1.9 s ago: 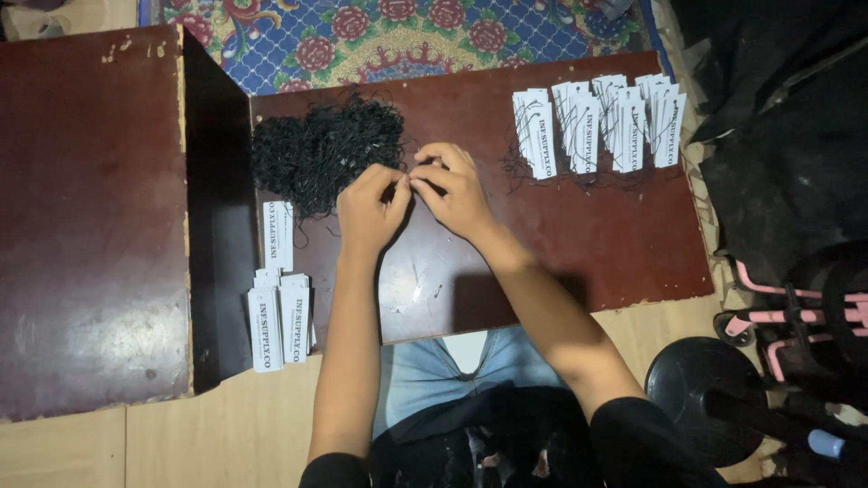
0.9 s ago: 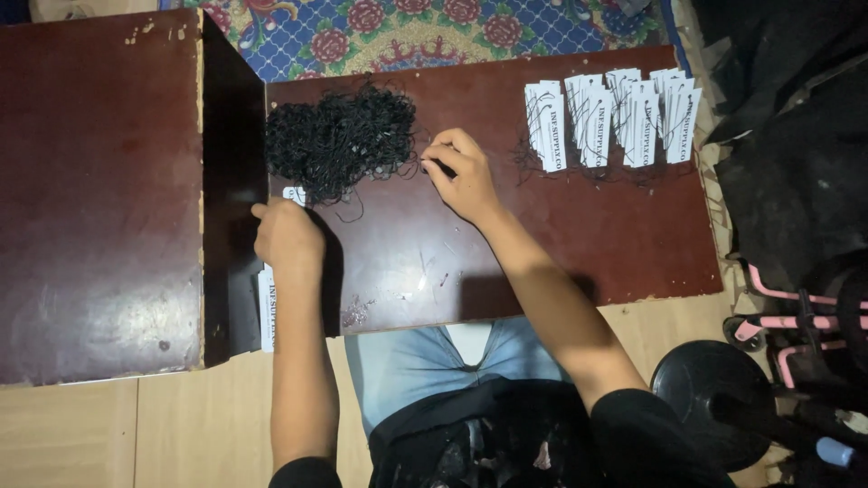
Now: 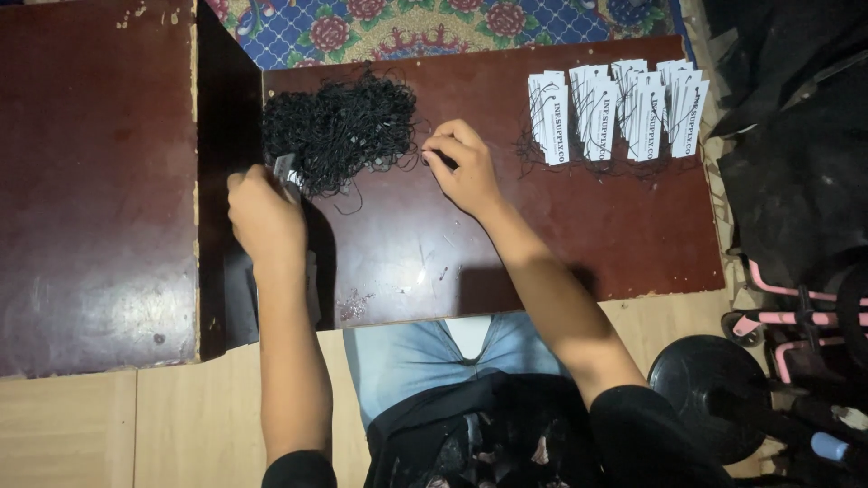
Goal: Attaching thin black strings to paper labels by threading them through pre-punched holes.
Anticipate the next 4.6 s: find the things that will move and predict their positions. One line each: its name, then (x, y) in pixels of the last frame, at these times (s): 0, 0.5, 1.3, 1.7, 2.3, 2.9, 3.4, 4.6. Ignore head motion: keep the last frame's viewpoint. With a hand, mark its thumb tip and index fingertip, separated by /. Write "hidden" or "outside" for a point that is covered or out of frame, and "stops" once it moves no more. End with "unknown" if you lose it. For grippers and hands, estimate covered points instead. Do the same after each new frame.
white printed paper label: (286, 176) (400, 151) (410, 148) (418, 153) (422, 158) (427, 168) (453, 141) (457, 150)
thin black string: (419, 152) (437, 158) (441, 137) (444, 138) (444, 138) (429, 150) (445, 132) (451, 161)
left hand: (274, 193)/(272, 183) (400, 152)/(386, 145) (419, 150)/(403, 162) (429, 153)/(416, 155) (431, 158)/(418, 128) (423, 155)/(429, 147) (411, 157)/(420, 174) (445, 168)/(446, 171)
right hand: (425, 151)/(426, 150) (435, 150)/(426, 147) (441, 137)/(437, 132) (443, 137)/(438, 130) (446, 138)/(439, 133) (433, 150)/(422, 149) (474, 121)/(468, 116) (469, 127)/(460, 126)

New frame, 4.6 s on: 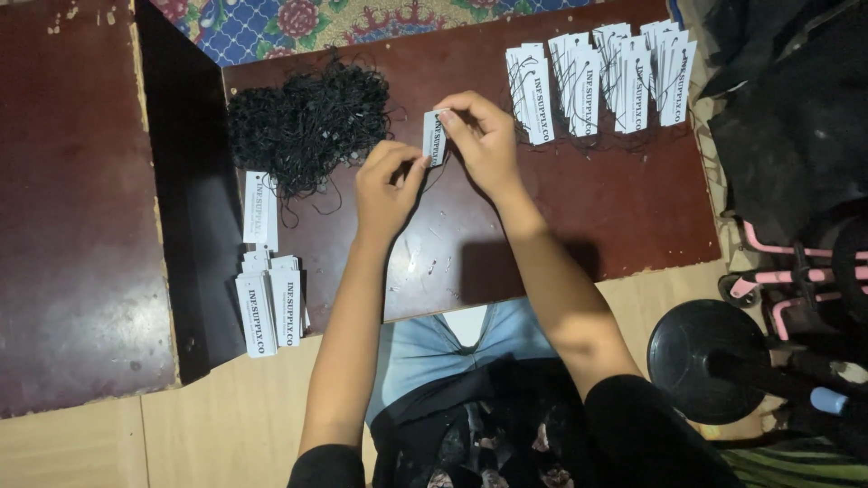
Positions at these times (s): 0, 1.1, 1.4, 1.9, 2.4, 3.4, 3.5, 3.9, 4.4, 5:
white printed paper label: (434, 138) (513, 98) (555, 98) (541, 106) stops
thin black string: (430, 149) (519, 105) (555, 105) (538, 106) hidden hidden hidden hidden hidden hidden
thin black string: hidden hidden hidden hidden hidden (387, 112) (390, 117) (406, 140) (418, 131) (408, 146)
left hand: (425, 157)/(425, 161) (401, 138)/(402, 149) (397, 136)/(402, 148) (397, 136)/(402, 149) (377, 127)/(385, 142) (356, 127)/(360, 119) (360, 128)/(356, 108) (394, 144)/(395, 140) (367, 130)/(368, 141) (365, 133)/(360, 165)
right hand: (445, 111)/(436, 112) (526, 113)/(521, 102) (570, 123)/(566, 113) (558, 124)/(559, 113) (543, 114)/(543, 98) (392, 113)/(395, 114) (401, 112)/(402, 112) (422, 131)/(417, 138) (472, 96)/(467, 111) (441, 124)/(453, 125)

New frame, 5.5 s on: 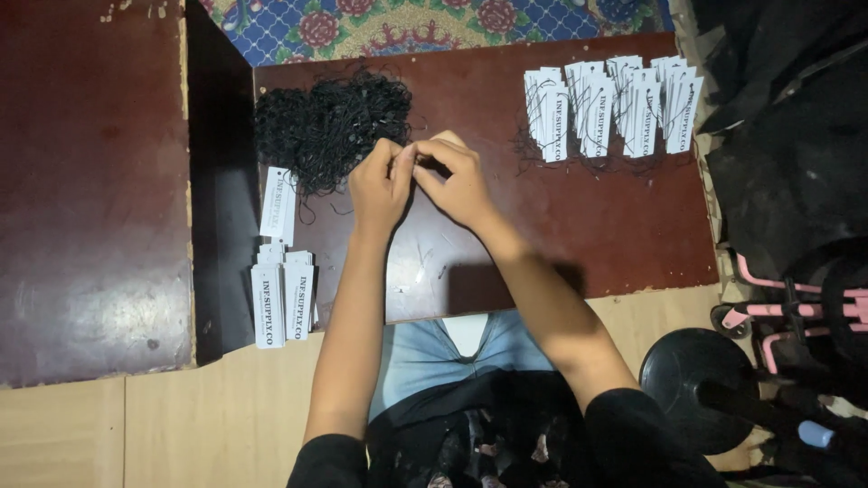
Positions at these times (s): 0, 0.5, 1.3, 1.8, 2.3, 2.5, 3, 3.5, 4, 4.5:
white printed paper label: (278, 205) (278, 205) (284, 184) (283, 184) (340, 146) (398, 159) (406, 182) (414, 184) stops
left hand: (410, 146)/(401, 167) (371, 151)/(369, 172) (276, 207)/(264, 177) (281, 208)/(267, 181) (339, 142)/(341, 139) (396, 150)/(390, 119) (404, 157)/(408, 155) (412, 160)/(405, 148) (412, 155)/(403, 149) (410, 151)/(404, 144)
right hand: (413, 169)/(410, 153) (412, 157)/(408, 158) (412, 160)/(408, 159) (412, 159)/(408, 158) (413, 160)/(409, 159) (417, 157)/(409, 153) stops

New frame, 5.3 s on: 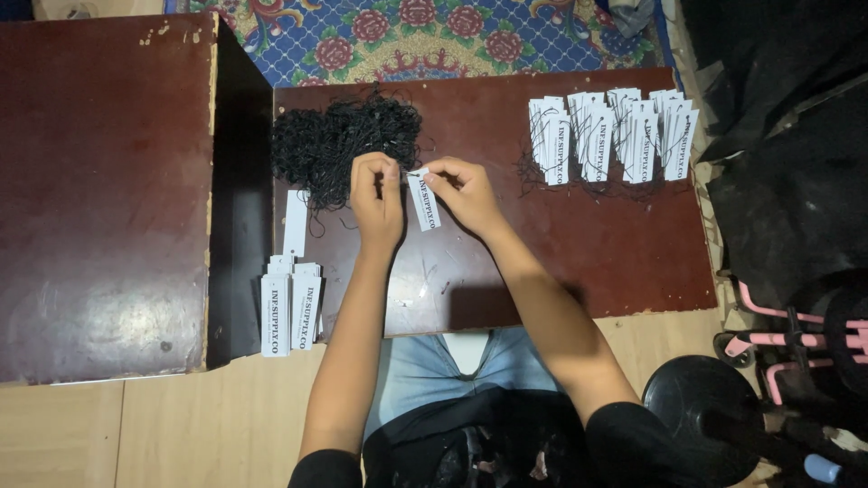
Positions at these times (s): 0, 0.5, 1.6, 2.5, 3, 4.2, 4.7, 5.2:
white printed paper label: (425, 199) (439, 180) (449, 161) (433, 162) (456, 145) (622, 160) (639, 132) (640, 133)
thin black string: (408, 172) (408, 162) (443, 169) (429, 164) (451, 156) (624, 158) (637, 136) (638, 137)
left hand: (389, 161)/(395, 175) (366, 159)/(379, 170) (435, 182)/(426, 182) (426, 173)/(423, 171) (445, 186)/(444, 179) (425, 169)/(427, 172) stops
right hand: (423, 175)/(417, 170) (445, 157)/(438, 152) (468, 143)/(460, 142) (438, 164)/(436, 162) (463, 147)/(464, 142) (638, 162)/(635, 158) (623, 143)/(625, 136) (616, 144)/(619, 138)

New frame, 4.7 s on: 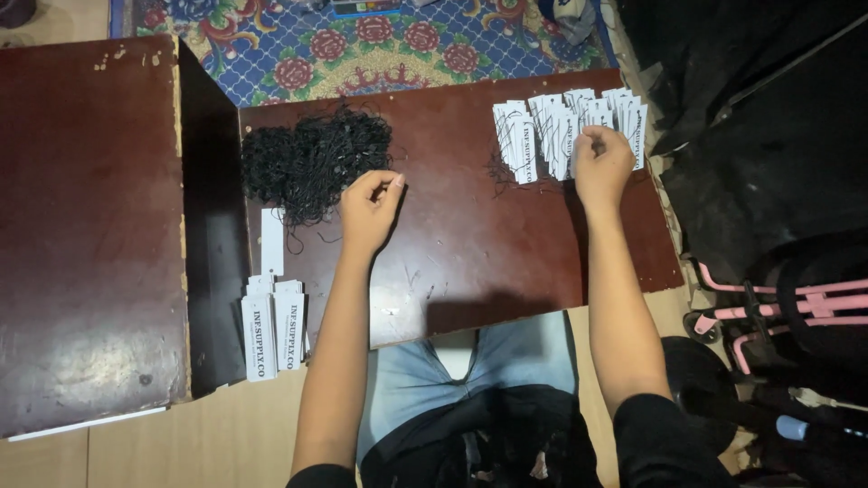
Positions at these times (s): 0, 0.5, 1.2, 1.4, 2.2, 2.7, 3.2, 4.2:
thin black string: hidden hidden hidden hidden hidden (385, 185) (390, 180) (419, 171)
left hand: (399, 178)/(402, 181) (399, 178)/(401, 180) (348, 161)/(355, 164) (348, 160)/(355, 163) (356, 162)/(362, 165) (357, 160)/(363, 165) (359, 161)/(365, 165) (362, 173)/(366, 165)
right hand: (583, 140)/(584, 133) (577, 141)/(579, 136) (402, 176)/(401, 167) (394, 183)/(404, 180) (387, 192)/(382, 180) (388, 187)/(392, 188) (397, 188)/(392, 173) (470, 145)/(463, 141)

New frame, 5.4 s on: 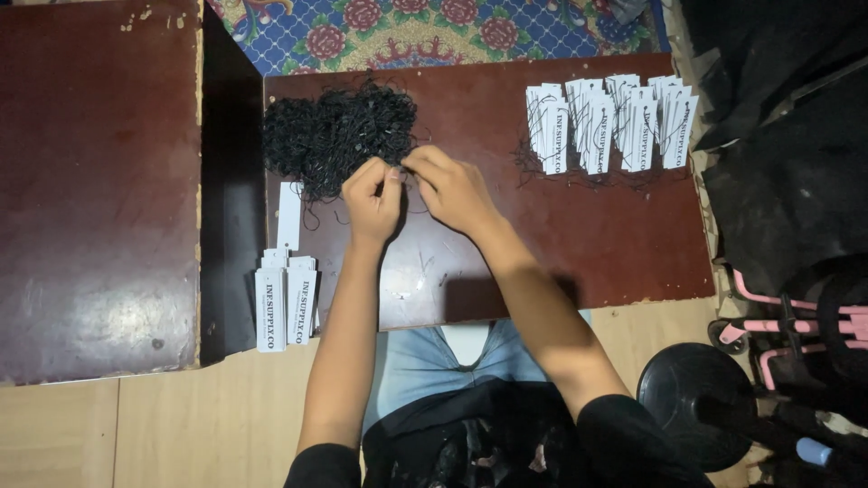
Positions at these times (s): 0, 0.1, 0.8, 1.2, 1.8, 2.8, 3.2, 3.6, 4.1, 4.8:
white printed paper label: (289, 216) (289, 216) (289, 216) (291, 204) (293, 190) (420, 163) (410, 169) (421, 177) (414, 185) (415, 184)
thin black string: (404, 171) (408, 176) (411, 191) (407, 191) (405, 193) (422, 200) (423, 174) (427, 163) (422, 164) (424, 156)
left hand: (392, 166)/(390, 195) (396, 163)/(392, 192) (400, 165)/(395, 191) (325, 191)/(311, 192) (283, 218)/(280, 210) (407, 169)/(412, 165) (405, 175)/(402, 176) (415, 184)/(413, 192) (421, 178)/(406, 185) (424, 182)/(420, 160)
right hand: (423, 173)/(403, 165) (420, 168)/(403, 157) (412, 170)/(407, 167) (411, 167)/(407, 166) (409, 168)/(406, 167) (420, 167)/(417, 170) (419, 164)/(412, 161) (421, 159)/(415, 156) (424, 165)/(415, 162) (429, 153)/(425, 154)

